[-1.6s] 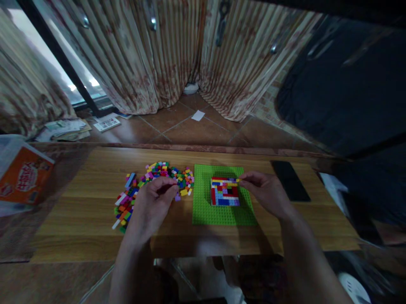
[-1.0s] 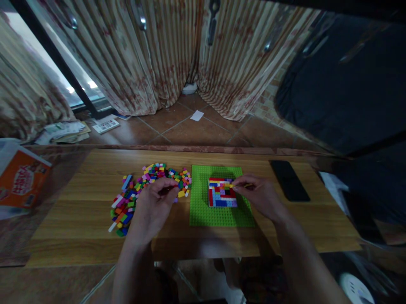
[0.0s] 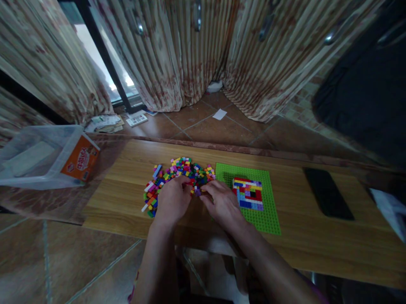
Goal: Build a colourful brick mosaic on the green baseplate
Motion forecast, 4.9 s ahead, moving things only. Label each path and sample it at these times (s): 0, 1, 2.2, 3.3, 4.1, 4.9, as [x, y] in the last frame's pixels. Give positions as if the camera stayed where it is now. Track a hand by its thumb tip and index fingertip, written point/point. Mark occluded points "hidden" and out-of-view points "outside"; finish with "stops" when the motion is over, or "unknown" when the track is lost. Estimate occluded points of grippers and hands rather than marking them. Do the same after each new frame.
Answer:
small lilac brick: [197, 193] [231, 183] [260, 190] hidden hidden hidden
left hand: [189, 185]/[191, 183] [191, 184]/[194, 182] [196, 184]/[197, 183] [191, 182]/[194, 181] [168, 170]/[170, 167] [165, 169]/[167, 168]
right hand: [203, 196]/[200, 193] [233, 176]/[231, 174] [259, 189]/[261, 190] [281, 172]/[285, 177] [201, 199]/[197, 201] [188, 194]/[187, 197]

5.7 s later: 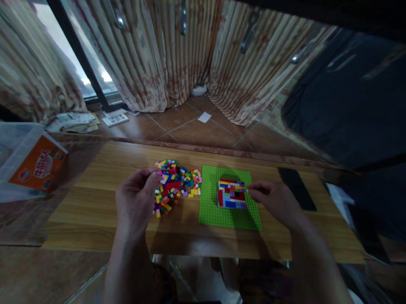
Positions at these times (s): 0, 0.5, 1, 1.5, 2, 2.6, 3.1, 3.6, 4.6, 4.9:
tiny pink brick: [159, 172] [166, 176] [166, 176] hidden hidden hidden hidden hidden [153, 175] [164, 180]
left hand: [161, 173]/[160, 172] [167, 174]/[166, 171] [168, 175]/[167, 172] [167, 174]/[166, 172] [162, 175]/[160, 172] [166, 174]/[164, 171] [167, 174]/[165, 171] [165, 174]/[163, 171] [155, 175]/[156, 174] [168, 181]/[170, 183]
right hand: [248, 190]/[246, 190] [245, 193]/[245, 195] [243, 193]/[245, 195] [257, 178]/[258, 183] [253, 180]/[254, 186] [244, 192]/[248, 198] [242, 192]/[244, 197] [254, 175]/[253, 183] [184, 196]/[181, 195] [190, 194]/[184, 186]

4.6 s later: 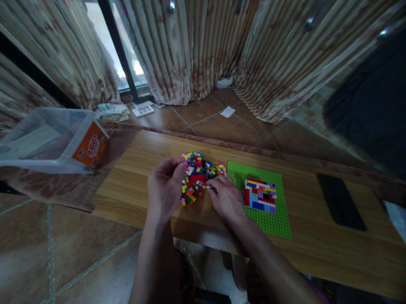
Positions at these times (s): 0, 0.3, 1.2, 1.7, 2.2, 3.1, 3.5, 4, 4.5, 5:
small pale purple brick: [208, 187] [213, 185] [226, 189] [212, 185] [213, 186] hidden hidden hidden hidden hidden
tiny pink brick: [185, 164] [194, 170] [221, 184] hidden hidden hidden hidden hidden hidden hidden
left hand: [188, 164]/[188, 163] [198, 171]/[199, 174] [225, 182]/[223, 194] [212, 180]/[212, 188] [211, 179]/[212, 181] [269, 192]/[272, 195] [273, 193]/[275, 196] [273, 192]/[274, 193] [271, 195]/[275, 196] [272, 194]/[275, 196]
right hand: [209, 189]/[205, 187] [217, 188]/[211, 178] [222, 194]/[224, 185] [218, 187]/[210, 183] [228, 185]/[220, 183] [311, 176]/[302, 172] [305, 177]/[296, 172] [298, 179]/[289, 176] stops

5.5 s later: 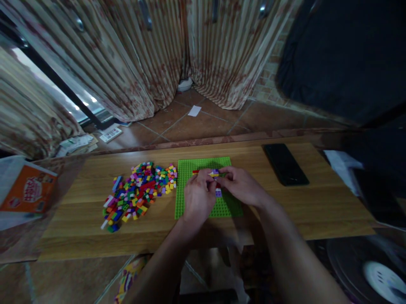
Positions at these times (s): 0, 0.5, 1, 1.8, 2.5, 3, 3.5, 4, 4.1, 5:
left hand: [212, 183]/[213, 174] [212, 184]/[213, 171] [186, 179]/[188, 166] [203, 195]/[204, 178] [197, 200]/[203, 199] [179, 199]/[189, 200] [131, 192]/[141, 183] [133, 190]/[141, 187] [137, 185]/[143, 181] [184, 176]/[186, 170]
right hand: [217, 179]/[215, 175] [217, 179]/[214, 176] [219, 175]/[221, 172] [223, 171]/[220, 163] [210, 173]/[200, 166] [194, 174]/[185, 168] [197, 174]/[189, 168] [193, 170]/[189, 166] [193, 166]/[189, 163] [231, 170]/[226, 171]

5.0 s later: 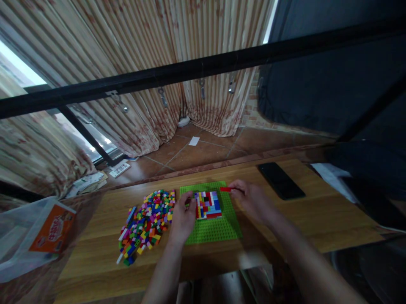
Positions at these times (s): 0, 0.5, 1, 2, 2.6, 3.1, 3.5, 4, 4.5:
long red brick: [226, 189] [215, 191] [213, 195] [208, 198] hidden hidden hidden hidden hidden
left hand: [193, 200]/[194, 194] [197, 201]/[196, 192] [198, 204]/[196, 192] [200, 196]/[196, 191] [201, 195]/[199, 193] [201, 196]/[202, 195] [201, 197]/[200, 194] [177, 194]/[180, 190] [97, 219]/[101, 214]
right hand: [233, 190]/[229, 191] [222, 191]/[217, 192] [218, 196]/[213, 197] [214, 198]/[209, 198] [218, 191]/[218, 193] [213, 194]/[217, 196] [213, 195]/[217, 196] [193, 198]/[194, 198] [144, 255]/[139, 259]

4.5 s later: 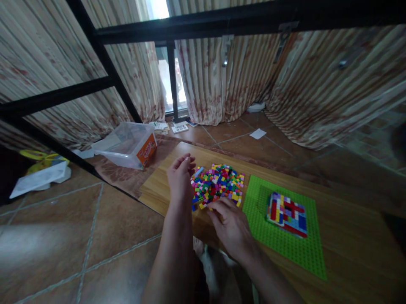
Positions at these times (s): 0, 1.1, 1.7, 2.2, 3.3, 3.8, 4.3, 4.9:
small blue brick: hidden [300, 191] [292, 195] [293, 199] hidden hidden hidden hidden
small orange brick: hidden hidden hidden hidden hidden hidden [227, 192] [268, 193]
left hand: [193, 158]/[192, 155] [243, 174]/[238, 172] [281, 196]/[279, 194] [278, 192]/[275, 190] [235, 169]/[232, 168] [222, 198]/[218, 196] [229, 196]/[226, 196] [275, 199]/[268, 190]
right hand: [211, 211]/[205, 210] [300, 193]/[293, 187] [295, 198]/[288, 195] [300, 195]/[290, 194] [302, 192]/[292, 193] [309, 189]/[299, 191] [303, 188]/[294, 189] [274, 195]/[266, 193]

